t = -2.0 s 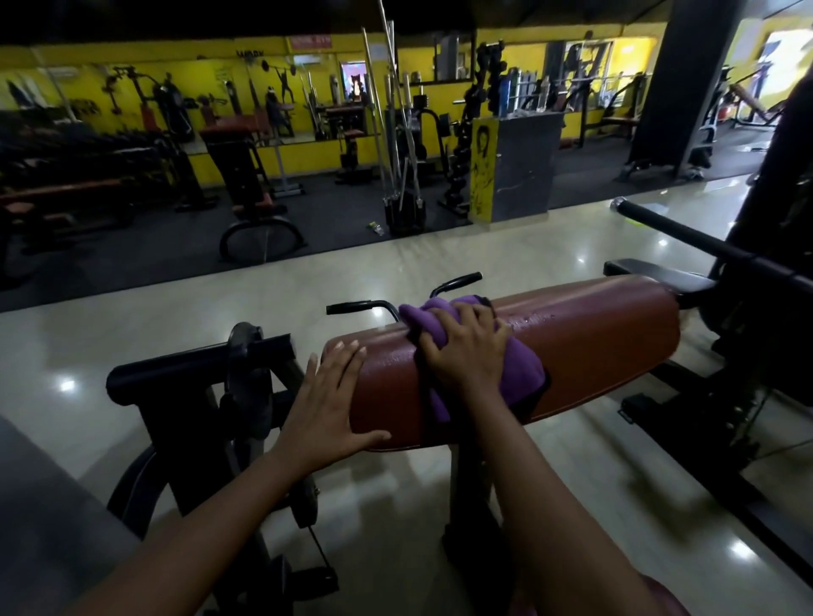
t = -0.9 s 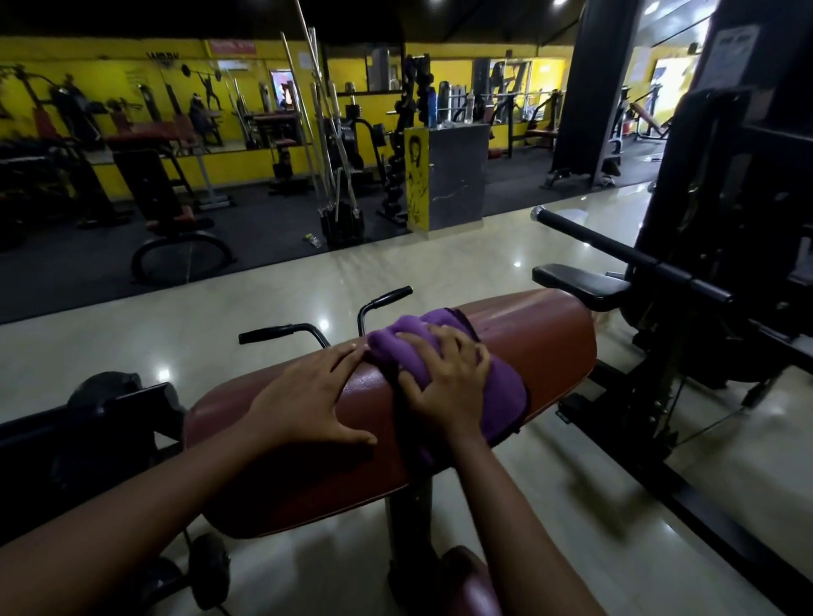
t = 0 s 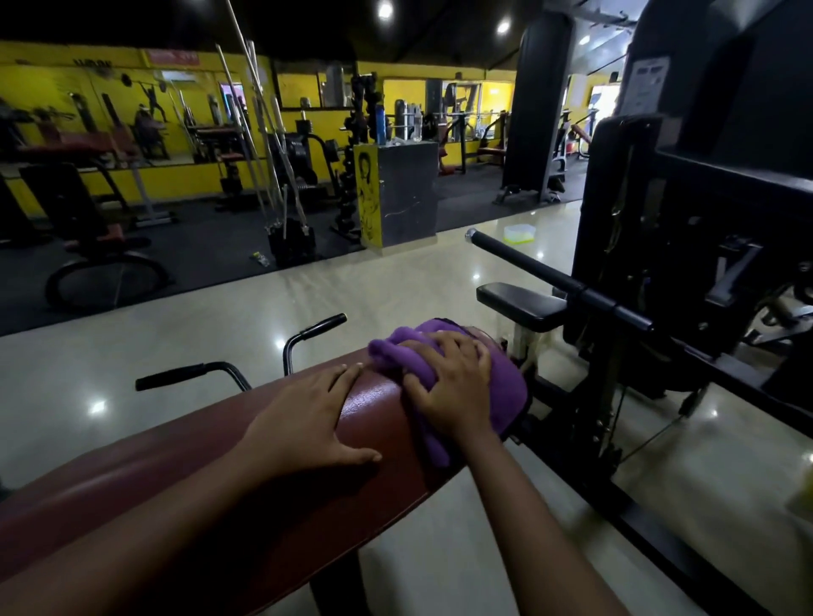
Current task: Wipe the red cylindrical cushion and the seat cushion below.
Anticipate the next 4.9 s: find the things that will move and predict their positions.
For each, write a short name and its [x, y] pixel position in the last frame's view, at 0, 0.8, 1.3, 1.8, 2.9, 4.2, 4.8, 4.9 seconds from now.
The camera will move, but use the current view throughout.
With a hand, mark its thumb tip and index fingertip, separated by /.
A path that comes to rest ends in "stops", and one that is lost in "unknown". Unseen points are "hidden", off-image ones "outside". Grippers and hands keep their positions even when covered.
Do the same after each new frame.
purple cleaning cloth: [455, 381] [480, 431] [312, 565] [327, 551] outside outside outside outside
left hand: [382, 456]/[365, 351] [385, 455]/[359, 359] [266, 515]/[252, 435] [244, 526]/[234, 449] outside outside/[3, 563] outside outside
right hand: [409, 369]/[413, 339] [489, 397]/[525, 399] [318, 535]/[374, 515] [333, 516]/[383, 506] [280, 566]/[213, 539] [54, 562]/[76, 480] [51, 564]/[73, 484] [58, 560]/[75, 489]

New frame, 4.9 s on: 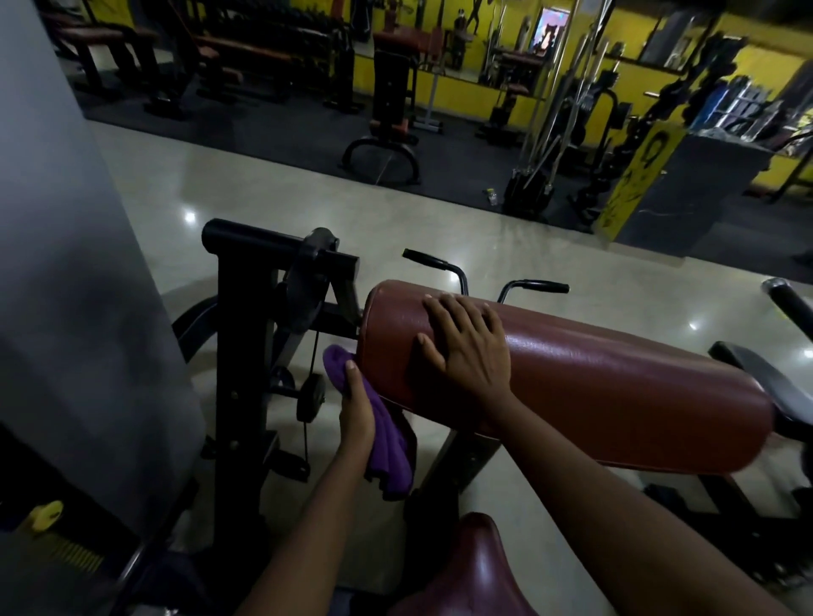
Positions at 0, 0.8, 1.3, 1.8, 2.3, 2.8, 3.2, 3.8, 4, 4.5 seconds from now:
purple cleaning cloth: [379, 424] [524, 569] outside outside outside outside outside outside outside [480, 552]
left hand: [351, 361]/[362, 376] [487, 516]/[494, 493] outside outside outside outside outside outside outside outside
right hand: [424, 332]/[435, 301] [523, 524]/[493, 480] outside/[560, 608] outside outside outside outside outside outside [460, 584]/[435, 551]

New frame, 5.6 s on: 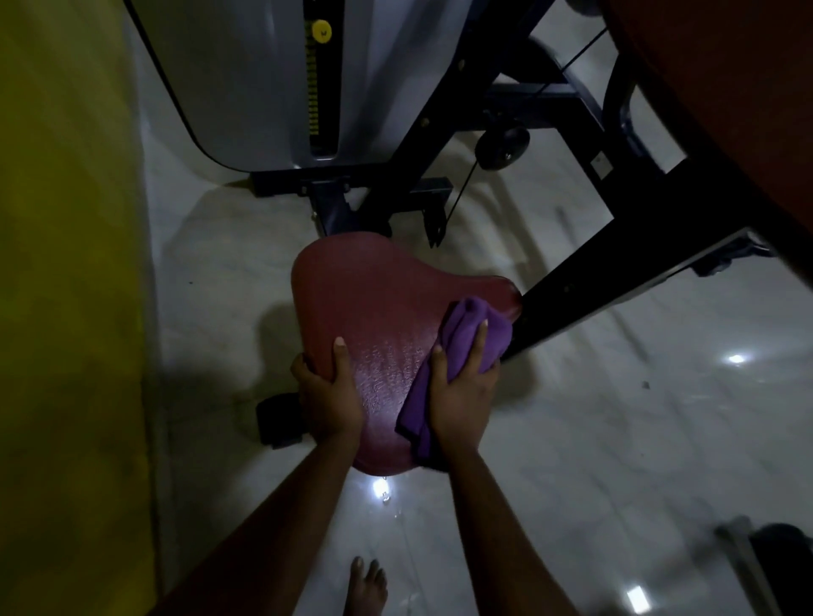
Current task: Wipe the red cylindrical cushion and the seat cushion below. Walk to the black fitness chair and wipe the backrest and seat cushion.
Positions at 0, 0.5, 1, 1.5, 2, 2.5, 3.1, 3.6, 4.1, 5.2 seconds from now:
purple cleaning cloth: [455, 371] [389, 412] [350, 311] [406, 346] [440, 362] [399, 450] outside outside outside outside
left hand: [336, 340]/[310, 350] [278, 366]/[322, 367] [284, 326]/[315, 325] [308, 330]/[304, 336] [310, 331]/[308, 340] [319, 361]/[332, 366] [724, 518]/[670, 451] outside outside outside
right hand: [432, 354]/[476, 328] [334, 460]/[328, 392] [302, 330]/[295, 292] [366, 365]/[358, 317] [389, 367]/[408, 326] [398, 445]/[402, 389] outside outside outside outside

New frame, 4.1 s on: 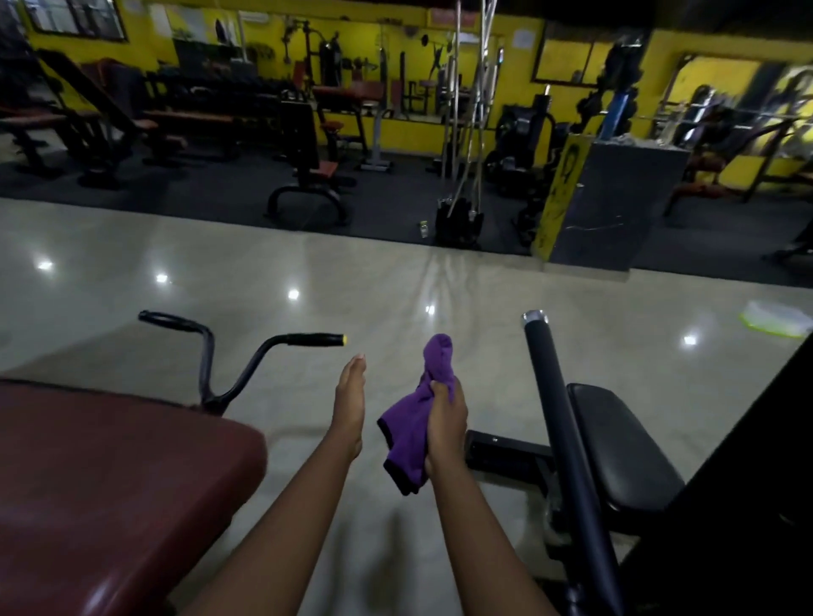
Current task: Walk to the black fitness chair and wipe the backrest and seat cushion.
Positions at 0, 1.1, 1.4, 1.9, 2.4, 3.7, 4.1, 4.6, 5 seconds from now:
purple cleaning cloth: [417, 417] [502, 245] [539, 227] [610, 215] [719, 217] outside outside outside outside
left hand: [361, 357]/[360, 354] [475, 207]/[474, 215] [517, 196]/[518, 203] [599, 185]/[602, 192] [709, 193]/[714, 199] outside outside outside outside
right hand: [434, 384]/[434, 369] [516, 230]/[515, 227] [553, 216]/[553, 213] [627, 205]/[628, 203] [736, 208]/[738, 206] outside outside outside outside

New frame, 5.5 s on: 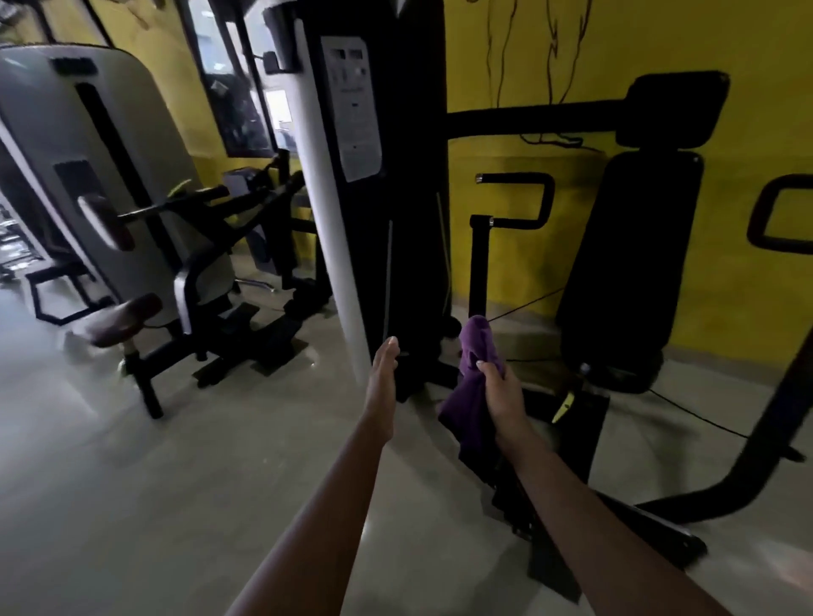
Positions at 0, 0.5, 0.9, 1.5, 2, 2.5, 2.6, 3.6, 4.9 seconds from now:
purple cleaning cloth: [471, 394] [454, 280] [490, 232] [597, 186] [639, 142] [632, 166] [625, 170] [666, 166] [670, 205]
left hand: [394, 339]/[395, 335] [412, 243]/[417, 246] [464, 197]/[471, 202] [577, 154]/[582, 154] [630, 116]/[629, 117] [621, 150]/[627, 153] [619, 150]/[626, 155] [624, 162]/[627, 158] [618, 198]/[608, 191]
right hand: [476, 361]/[473, 355] [462, 263]/[465, 261] [499, 218]/[504, 217] [606, 175]/[611, 174] [646, 130]/[660, 128] [623, 162]/[644, 153] [614, 162]/[636, 153] [656, 158]/[673, 150] [663, 192]/[689, 190]

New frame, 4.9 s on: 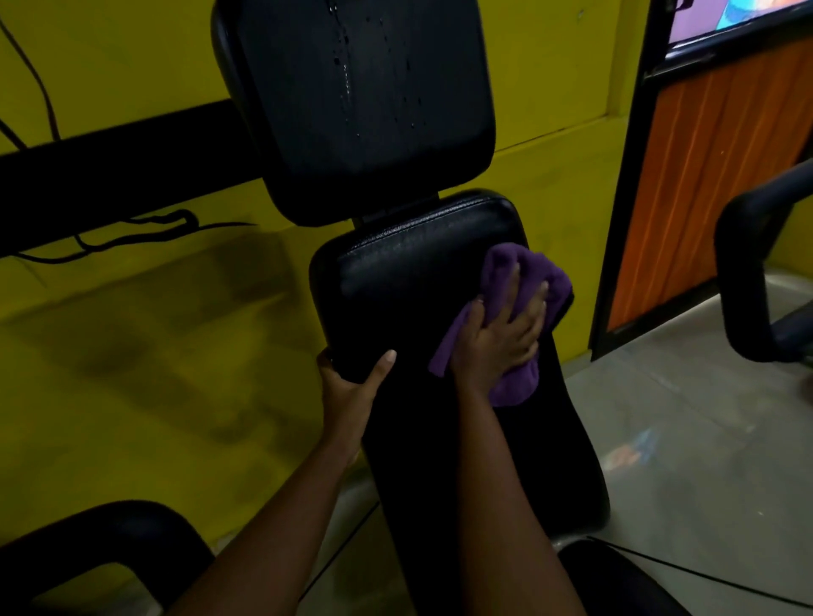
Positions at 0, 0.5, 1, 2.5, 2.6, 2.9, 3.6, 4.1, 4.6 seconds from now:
purple cleaning cloth: [508, 320] [496, 409] [486, 489] hidden hidden hidden hidden [513, 400] [490, 231]

